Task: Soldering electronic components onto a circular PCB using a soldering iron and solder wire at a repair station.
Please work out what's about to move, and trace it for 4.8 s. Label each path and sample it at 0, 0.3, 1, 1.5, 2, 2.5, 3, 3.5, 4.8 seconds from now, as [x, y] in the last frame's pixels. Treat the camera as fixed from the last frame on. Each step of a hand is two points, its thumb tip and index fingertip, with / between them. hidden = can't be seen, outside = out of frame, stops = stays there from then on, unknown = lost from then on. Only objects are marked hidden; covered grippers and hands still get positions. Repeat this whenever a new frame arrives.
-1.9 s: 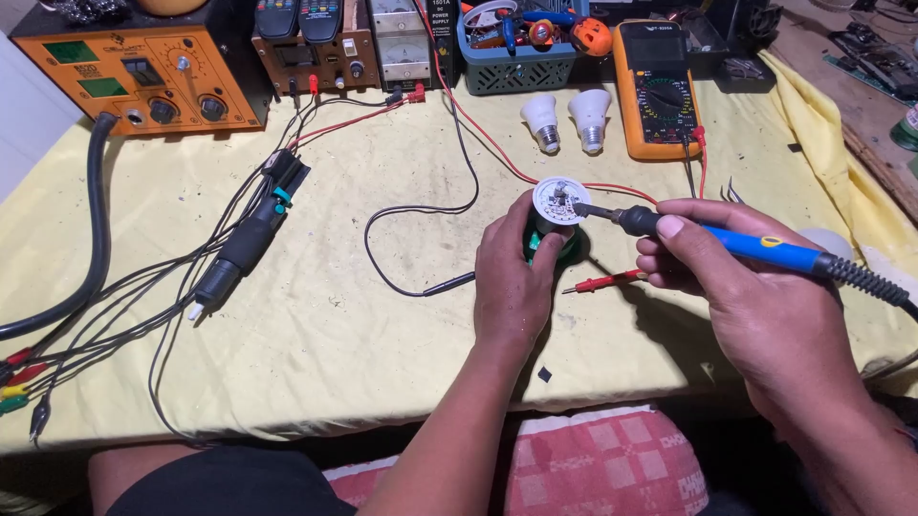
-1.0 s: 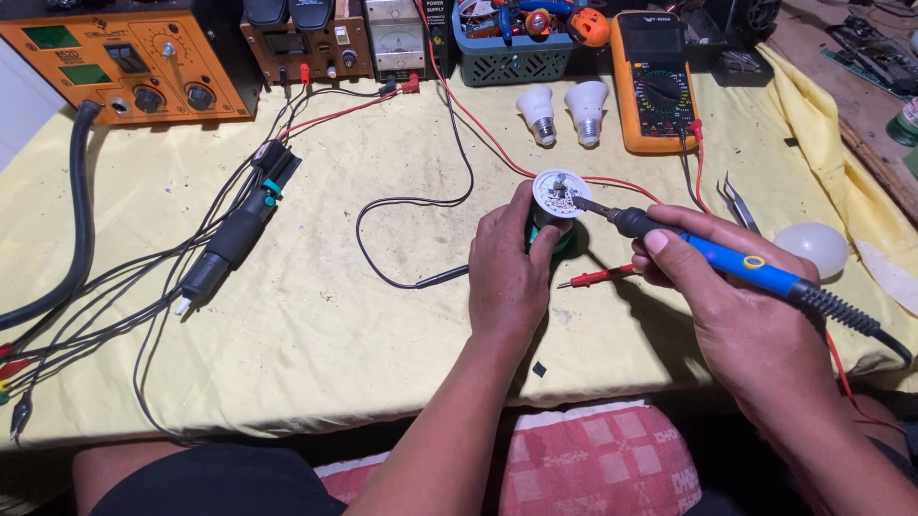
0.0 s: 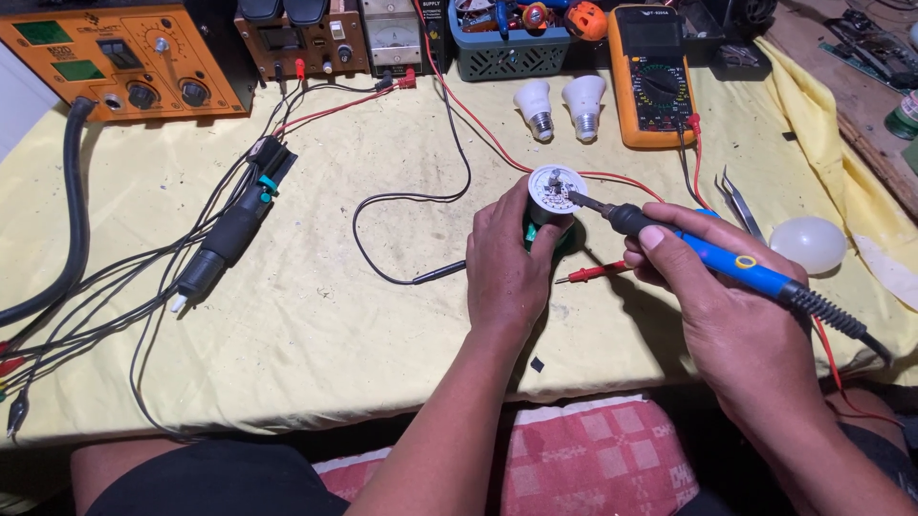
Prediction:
blue soldering iron: [716, 258] [722, 256] [713, 265] [716, 258] [718, 259] [717, 259] [715, 257] [727, 243] [745, 209]
right hand: [646, 228]/[641, 210] [655, 226]/[649, 207] [641, 238]/[636, 218] [643, 226]/[641, 212] [649, 229]/[644, 207] [651, 226]/[646, 208] [643, 236]/[640, 213] [655, 230]/[648, 209] [668, 184]/[659, 188]

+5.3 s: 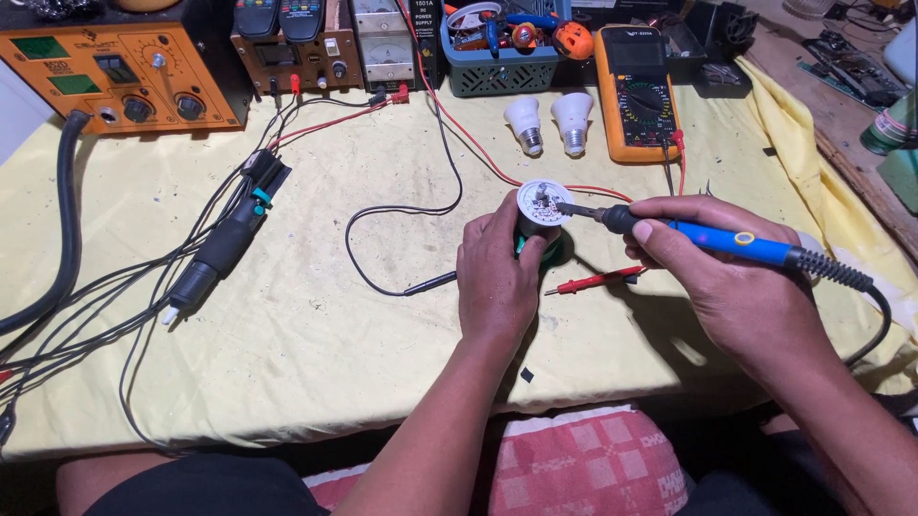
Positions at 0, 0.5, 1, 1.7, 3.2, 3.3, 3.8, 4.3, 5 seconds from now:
blue soldering iron: [713, 239] [703, 253] [699, 256] [728, 239] [692, 275] [692, 276] [716, 237] [701, 265] [714, 237]
left hand: [538, 237]/[534, 195] [543, 230]/[535, 197] [537, 234]/[531, 195] [542, 232]/[527, 190] [535, 236]/[535, 196] [538, 234]/[534, 199] [542, 231]/[537, 200] [544, 231]/[536, 199] [562, 227]/[537, 201]
right hand: [638, 224]/[629, 212] [633, 240]/[626, 222] [633, 243]/[626, 221] [658, 211]/[645, 202] [626, 249]/[621, 229] [626, 250]/[621, 231] [646, 211]/[630, 204] [635, 236]/[625, 214] [635, 217]/[631, 207]

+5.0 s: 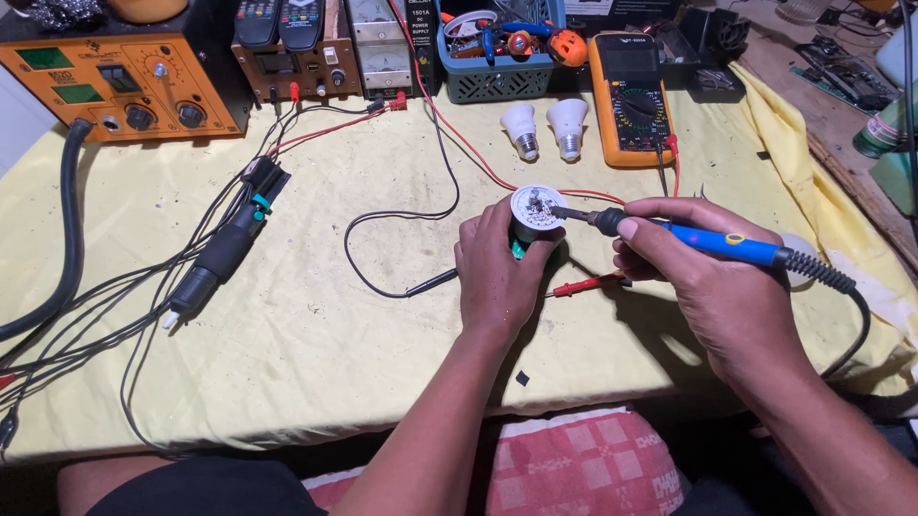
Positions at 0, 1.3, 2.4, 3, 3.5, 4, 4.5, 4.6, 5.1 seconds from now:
blue soldering iron: [703, 241] [697, 271] [700, 253] stops
right hand: [625, 222]/[622, 211] [626, 236]/[625, 223] [622, 238]/[627, 227] stops

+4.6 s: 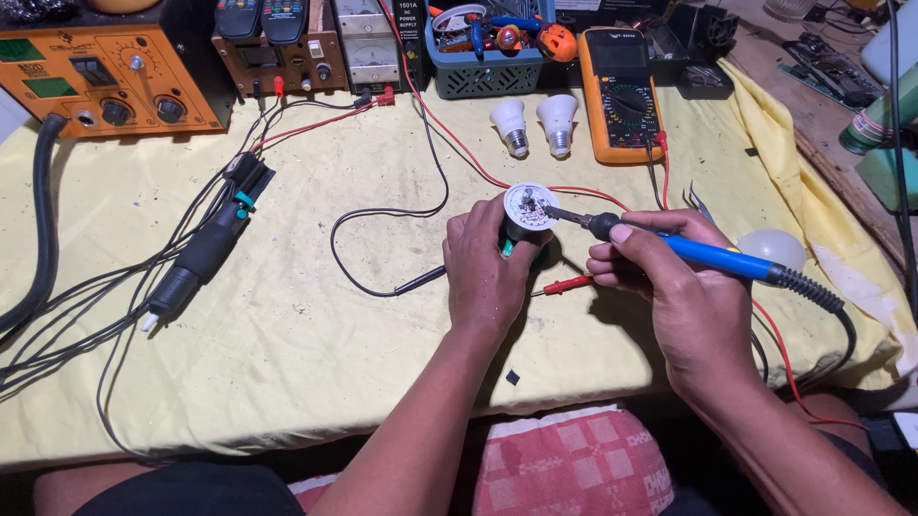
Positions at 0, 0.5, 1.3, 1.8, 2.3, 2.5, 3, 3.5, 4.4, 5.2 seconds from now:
blue soldering iron: [694, 251] [693, 250] [695, 246] [686, 260] [684, 264] [691, 257] [686, 261] [700, 239] [686, 265] [735, 244]
right hand: [617, 226]/[625, 223] [616, 225]/[621, 222] [617, 220]/[620, 223] [613, 231]/[618, 230] [616, 235]/[618, 235] [615, 229]/[621, 229] [616, 231]/[620, 234] [617, 216]/[621, 222] [615, 235]/[619, 233] [655, 213]/[663, 211]

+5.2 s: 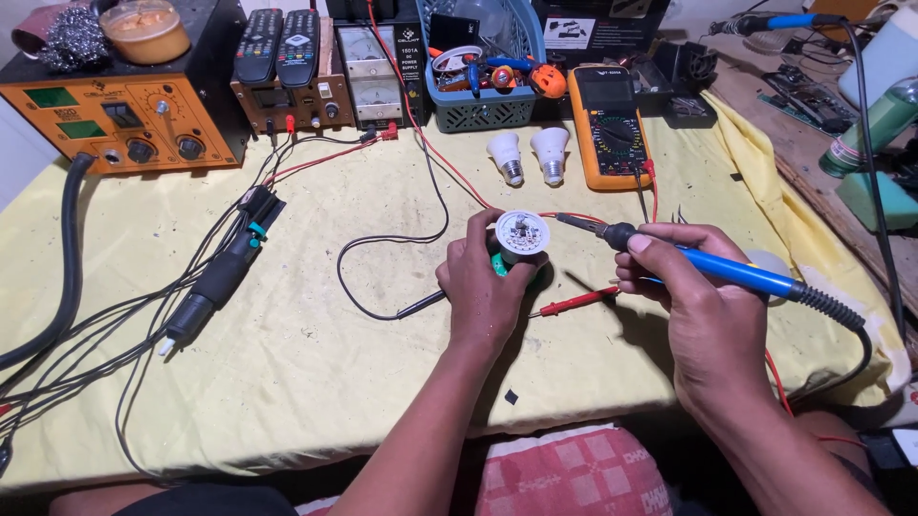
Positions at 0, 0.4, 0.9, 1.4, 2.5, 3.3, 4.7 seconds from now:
blue soldering iron: [709, 264] [711, 271] [699, 263] [686, 255] [681, 226] [675, 208] [688, 243]
left hand: [537, 259]/[507, 221] [522, 252]/[506, 215] [521, 254]/[508, 222] [516, 252]/[509, 221] [519, 257]/[504, 217] stops
right hand: [635, 237]/[644, 234] [635, 245]/[641, 240] [625, 238]/[629, 241] [612, 233]/[615, 237] [607, 216]/[618, 229] [604, 209]/[613, 216] [613, 226]/[612, 229]

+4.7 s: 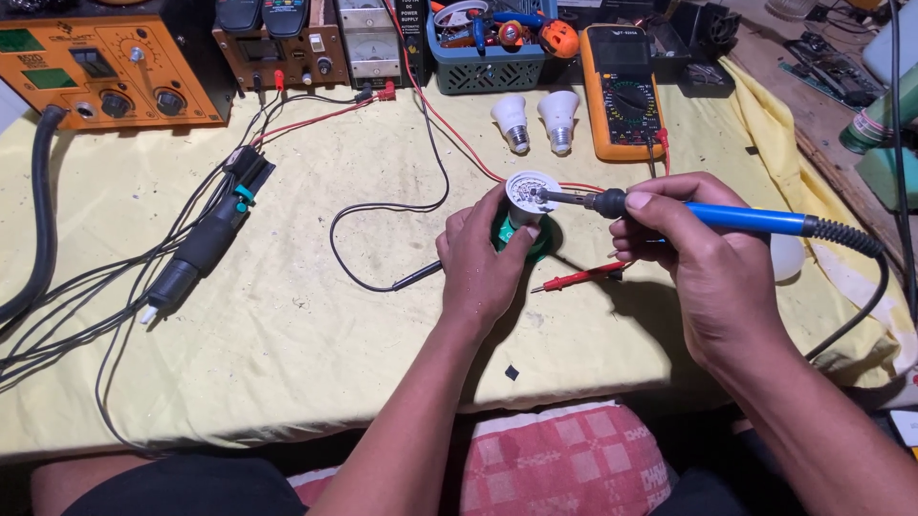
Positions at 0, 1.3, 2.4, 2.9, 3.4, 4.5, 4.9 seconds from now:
blue soldering iron: [714, 216] [667, 225] [662, 257] [697, 266] [675, 265] [661, 294] [661, 290]
right hand: [633, 197]/[631, 200] [586, 211]/[583, 207] [586, 239]/[585, 216] [617, 240]/[622, 212] [598, 246]/[602, 222] [594, 259]/[597, 220] [590, 260]/[597, 222]

